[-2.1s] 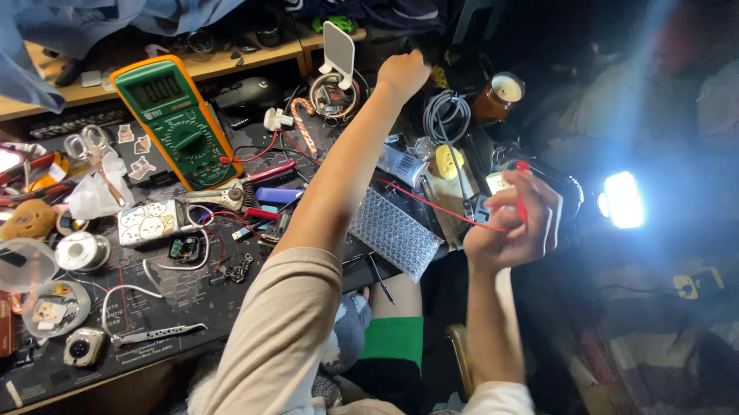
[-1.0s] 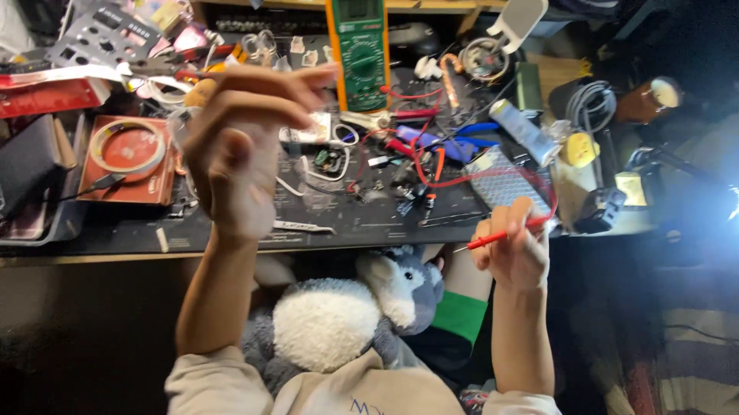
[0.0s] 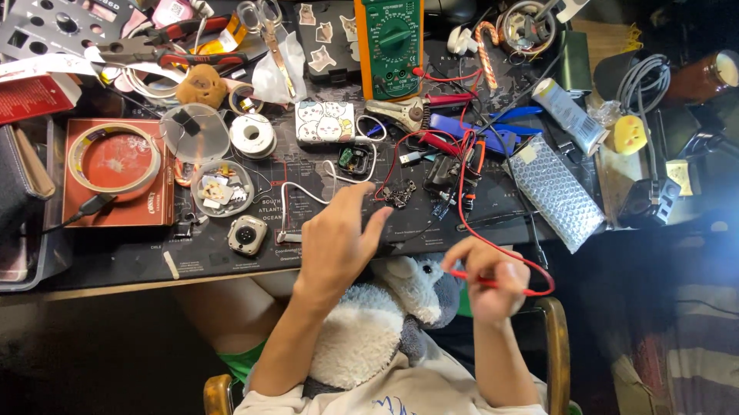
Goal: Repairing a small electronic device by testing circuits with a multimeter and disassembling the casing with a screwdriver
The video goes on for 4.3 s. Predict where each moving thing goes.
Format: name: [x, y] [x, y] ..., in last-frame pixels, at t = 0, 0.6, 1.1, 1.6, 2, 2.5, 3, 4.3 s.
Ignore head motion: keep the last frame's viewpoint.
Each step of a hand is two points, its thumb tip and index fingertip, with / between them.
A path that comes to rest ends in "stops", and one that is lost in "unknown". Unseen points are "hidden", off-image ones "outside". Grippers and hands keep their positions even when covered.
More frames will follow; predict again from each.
red multimeter probe: [485, 280] [455, 256] [414, 237] [428, 236] [424, 232] [422, 226] [426, 184] [412, 163]
left hand: [387, 208]/[371, 187] [385, 201]/[383, 198] [377, 196]/[383, 195] [375, 192]/[382, 192] [377, 190]/[383, 192] [377, 188]/[383, 190] [376, 190]/[382, 187] [378, 190]/[382, 195]
right hand: [507, 266]/[475, 288] [441, 246]/[442, 236] [403, 227]/[407, 220] [421, 222]/[413, 219] [416, 221]/[412, 218] [404, 216]/[401, 211] [406, 186]/[396, 186] [402, 215]/[411, 191]

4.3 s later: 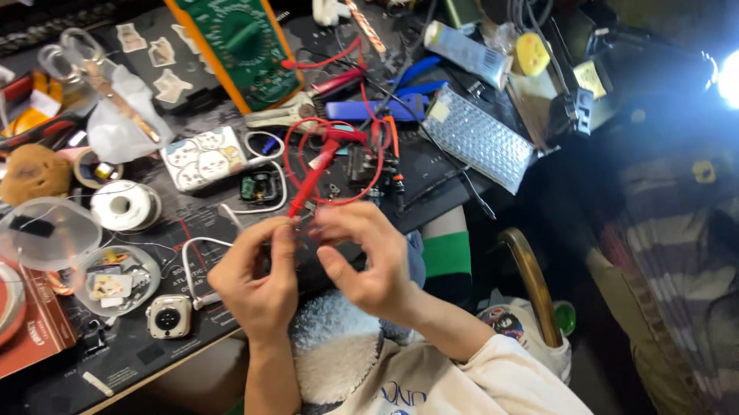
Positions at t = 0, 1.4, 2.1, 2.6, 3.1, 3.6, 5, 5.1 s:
red multimeter probe: [312, 180] [293, 170] stops
black multimeter probe: [433, 189] [339, 263] [335, 256] stops
right hand: [320, 244]/[321, 214] [335, 272]/[316, 244] [334, 268]/[318, 240] stops

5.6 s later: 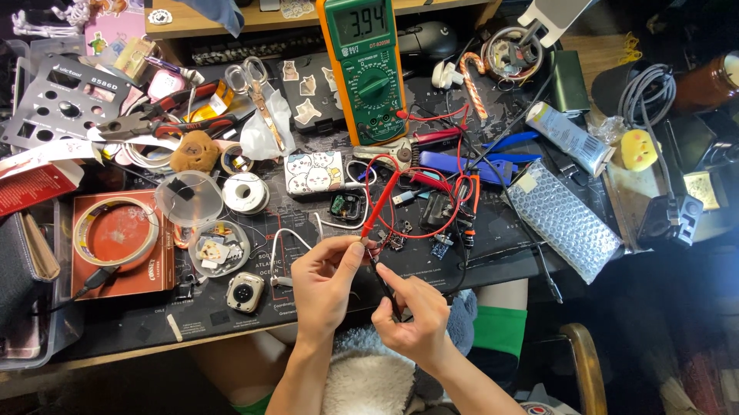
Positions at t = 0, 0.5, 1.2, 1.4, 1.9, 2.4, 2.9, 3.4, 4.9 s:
red multimeter probe: [381, 203] [381, 203] [381, 204] [381, 204] [381, 204] [381, 204] [380, 203] [379, 204] [438, 115]
black multimeter probe: [387, 289] [387, 290] [386, 290] [386, 290] [386, 289] [386, 289] [404, 290] [383, 209] [443, 58]
small connector with thin red wires: [371, 250] [371, 251] [370, 251] [370, 251] [370, 251] [370, 251] [367, 250] [366, 250] [401, 219]
left hand: [360, 247]/[365, 244] [360, 246]/[365, 244] [360, 247]/[365, 244] [360, 247]/[365, 244] [360, 247]/[365, 244] [361, 248]/[366, 245] [359, 246]/[363, 243] [360, 243]/[364, 239] [406, 226]/[399, 212]
right hand: [389, 295]/[381, 268] [389, 295]/[381, 268] [389, 295]/[381, 267] [389, 295]/[381, 267] [389, 294]/[382, 266] [389, 295]/[381, 267] [403, 301]/[410, 284] [390, 211]/[377, 218] [430, 110]/[430, 105]

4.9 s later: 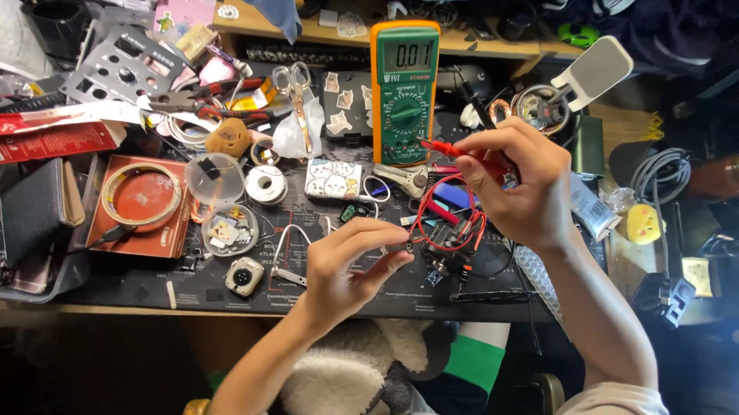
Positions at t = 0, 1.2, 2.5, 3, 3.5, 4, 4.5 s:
red multimeter probe: [464, 158] [463, 224] [436, 238] [435, 235] [436, 239] [434, 233] [434, 234]
black multimeter probe: [479, 110] [484, 193] [459, 227] [457, 226] [459, 229] [456, 224] [456, 223]
small connector with thin red wires: [410, 244] [402, 249] [400, 231] [399, 228] [400, 233] [399, 227] [400, 233]
left hand: [413, 251]/[410, 237] [406, 258]/[398, 246] [403, 240]/[394, 233] stops
right hand: [457, 151]/[459, 147] [461, 227]/[461, 211] [431, 232]/[430, 231] [428, 236]/[428, 228] [432, 236]/[432, 235] [430, 232]/[428, 227] [431, 228]/[428, 225]

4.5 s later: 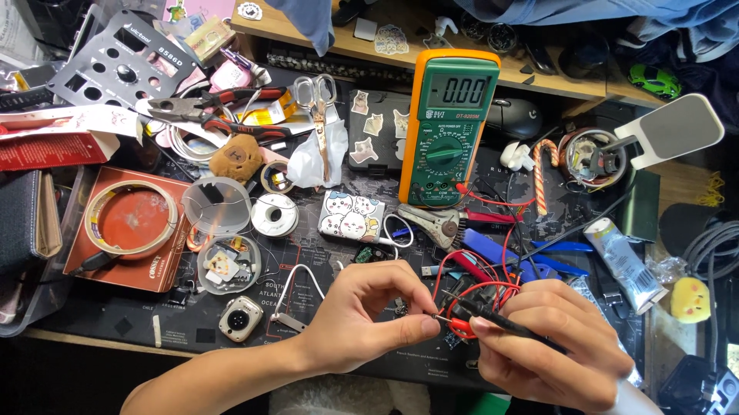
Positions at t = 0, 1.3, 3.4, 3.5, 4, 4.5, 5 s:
red multimeter probe: [482, 334] [481, 333] hidden outside [385, 405] [348, 367] [376, 348]
black multimeter probe: [512, 327] [507, 318] outside outside [400, 393] [368, 360] [393, 327]
small connector with thin red wires: [435, 317] [442, 320] [323, 368] [330, 369] [342, 374] [325, 360] [357, 369]
left hand: [438, 325]/[431, 311] [443, 327]/[440, 315] [305, 368]/[299, 364] [320, 373]/[317, 371] [333, 373]/[330, 380] [329, 358]/[325, 363] [349, 377]/[354, 367]
right hand: [478, 325]/[474, 321] [486, 326]/[477, 320] outside outside outside/[380, 395] [352, 372]/[345, 372] [375, 351]/[370, 335]

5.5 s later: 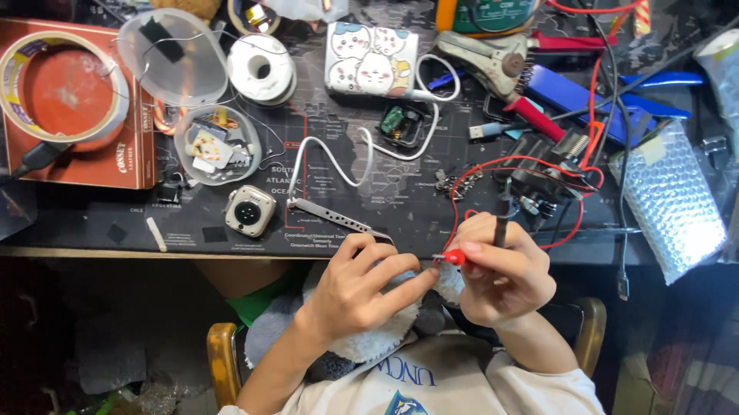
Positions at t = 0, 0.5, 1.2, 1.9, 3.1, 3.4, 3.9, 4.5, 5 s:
red multimeter probe: [462, 258] [483, 311] [467, 297] [468, 292] [473, 287] [473, 286] [463, 266] stops
black multimeter probe: [501, 226] [517, 289] [493, 279] [495, 277] [636, 357] [689, 310] [516, 293] [503, 275] [506, 276]
small connector with thin red wires: [436, 264] [453, 279] [447, 276] [448, 272] [446, 265] [448, 265] [446, 257] [447, 250] [448, 251]
left hand: [429, 273]/[430, 273] [451, 286]/[445, 279] [447, 284]/[441, 275] [448, 282]/[439, 275] [441, 272]/[435, 270] [444, 270]/[441, 269] [442, 257]/[439, 258] stops
right hand: [469, 268]/[461, 253] [487, 307]/[485, 293] [460, 295]/[464, 288] [461, 290]/[467, 287] [606, 381]/[588, 355] [681, 388]/[704, 355] [566, 325]/[526, 294] [549, 309]/[517, 284] [546, 309]/[516, 283]

